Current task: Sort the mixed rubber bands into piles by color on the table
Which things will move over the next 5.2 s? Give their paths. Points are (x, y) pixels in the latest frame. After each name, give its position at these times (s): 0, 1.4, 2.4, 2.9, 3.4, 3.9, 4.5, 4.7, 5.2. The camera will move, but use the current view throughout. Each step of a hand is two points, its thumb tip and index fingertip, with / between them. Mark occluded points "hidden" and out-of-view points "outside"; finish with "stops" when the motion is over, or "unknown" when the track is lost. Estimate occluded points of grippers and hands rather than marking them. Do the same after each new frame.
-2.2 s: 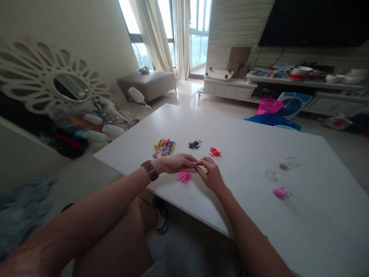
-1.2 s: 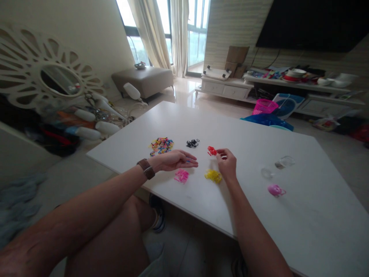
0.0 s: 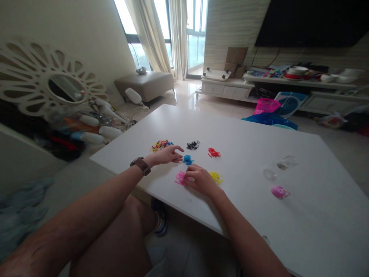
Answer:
small bunch of yellow and red rubber bands: hidden hidden (163, 145) (178, 155) (190, 165) (192, 165) (192, 167) (194, 166) (198, 167)
left hand: (183, 157)/(184, 153) (166, 151)/(166, 151) (166, 147)/(166, 148) (177, 153)/(179, 152) (191, 165)/(194, 163) (193, 165)/(195, 163) (193, 165)/(195, 163) (195, 166)/(196, 164) (200, 167)/(200, 165)
right hand: (184, 180)/(184, 181) (192, 172)/(190, 172) (193, 171)/(191, 172) (195, 167)/(192, 167) (194, 166)/(191, 162) (198, 164)/(196, 167) (215, 165)/(214, 166) (218, 172)/(217, 173) (211, 168)/(211, 168)

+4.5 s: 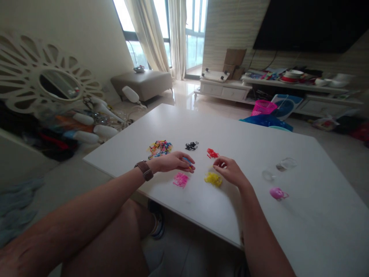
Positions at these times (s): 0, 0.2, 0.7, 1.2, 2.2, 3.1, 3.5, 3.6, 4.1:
small bunch of yellow and red rubber bands: (191, 168) (193, 167) (197, 168) (200, 169) (199, 169) (199, 168) (200, 168) (202, 168) (216, 155)
left hand: (192, 166)/(194, 164) (195, 168)/(195, 165) (199, 169)/(199, 166) (203, 169)/(203, 168) (201, 169)/(201, 169) (201, 168)/(201, 167) (202, 167)/(201, 167) (202, 167)/(202, 167) (199, 162)/(199, 165)
right hand: (215, 166)/(214, 167) (218, 173)/(217, 175) (211, 169)/(210, 170) (201, 172)/(202, 172) (209, 166)/(208, 169) (208, 171)/(207, 170) (202, 171)/(201, 171) (203, 170)/(203, 172) (218, 156)/(218, 157)

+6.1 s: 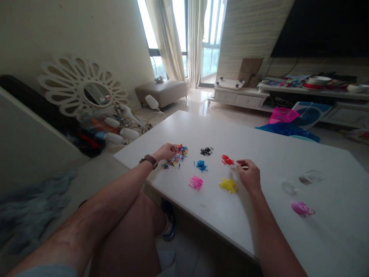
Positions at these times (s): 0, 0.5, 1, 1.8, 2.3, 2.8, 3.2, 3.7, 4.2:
small bunch of dark rubber bands: hidden hidden hidden hidden hidden hidden (175, 147) (201, 157) (216, 165)
left hand: (176, 154)/(177, 155) (178, 160)/(178, 159) (181, 154)/(177, 155) (177, 158)/(179, 154) (175, 160)/(176, 156) (173, 157)/(177, 151) (176, 156)/(177, 150) (201, 161)/(201, 156) (218, 168)/(218, 164)
right hand: (237, 163)/(236, 163) (237, 164)/(235, 163) (236, 164)/(235, 164) (236, 164)/(234, 164) (235, 164)/(234, 164) (235, 164)/(234, 164) (235, 164)/(234, 164) (221, 167)/(219, 167) (218, 168)/(218, 168)

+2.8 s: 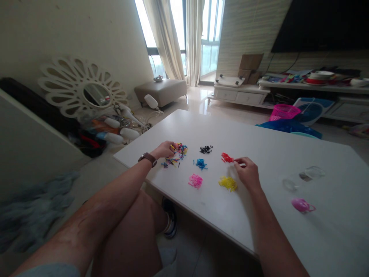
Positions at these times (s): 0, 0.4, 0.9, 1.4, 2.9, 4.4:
small bunch of dark rubber bands: hidden (174, 146) (200, 155) (215, 163) (214, 163) (202, 157)
left hand: (173, 156)/(176, 150) (175, 155)/(177, 149) (200, 160)/(200, 155) (217, 166)/(217, 162) (217, 163)/(213, 165) (203, 160)/(203, 158)
right hand: (235, 161)/(234, 161) (234, 162)/(233, 162) (220, 164)/(219, 165) (218, 166)/(217, 166) (215, 166)/(215, 166) (220, 162)/(219, 162)

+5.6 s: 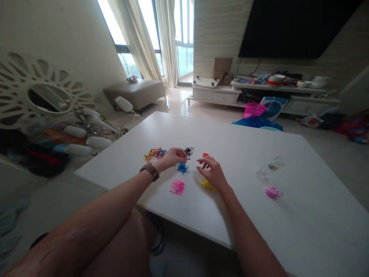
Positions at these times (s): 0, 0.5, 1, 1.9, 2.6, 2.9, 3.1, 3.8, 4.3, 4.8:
small bunch of dark rubber bands: (188, 157) (177, 150) hidden hidden hidden hidden hidden hidden hidden hidden
small bunch of mixed rubber bands: hidden hidden hidden hidden hidden (161, 160) (161, 157) (175, 158) (190, 168) (192, 166)
left hand: (188, 162)/(187, 159) (180, 146)/(177, 146) (158, 160)/(157, 161) (164, 162)/(160, 162) (162, 162)/(162, 161) (161, 163)/(163, 163) (161, 161)/(162, 160) (175, 159)/(176, 158) (189, 170)/(190, 168) (191, 169)/(192, 167)
right hand: (198, 169)/(196, 164) (203, 167)/(200, 164) (203, 167)/(200, 165) (204, 167)/(201, 166) (204, 168)/(200, 166) (204, 168)/(200, 166) (205, 167)/(200, 166) (202, 168)/(199, 168) (190, 173)/(192, 167) (195, 168)/(196, 165)

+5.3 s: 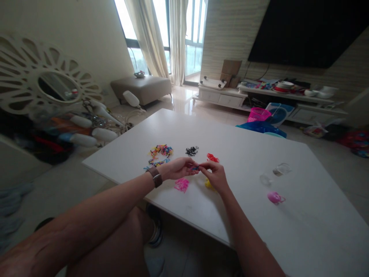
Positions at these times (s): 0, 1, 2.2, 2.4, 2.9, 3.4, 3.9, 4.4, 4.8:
small bunch of mixed rubber bands: (196, 168) (183, 159) (193, 165) (193, 166) (192, 167) (186, 159) (182, 152) (197, 158) (199, 164)
black rubber band: hidden hidden (197, 164) (198, 164) (198, 164) (199, 160) (187, 150) hidden hidden
left hand: (197, 164)/(198, 165) (185, 156)/(186, 156) (198, 162)/(197, 165) (199, 165)/(196, 166) (198, 166)/(196, 168) (194, 161)/(191, 163) (190, 150)/(186, 152) (195, 156)/(197, 154) (201, 166)/(204, 160)
right hand: (200, 168)/(199, 166) (199, 167)/(196, 167) (200, 164)/(200, 165) (200, 165)/(200, 166) (201, 165)/(201, 167) (207, 162)/(208, 166) (210, 160)/(210, 158) (208, 162)/(207, 162) (201, 167)/(200, 166)

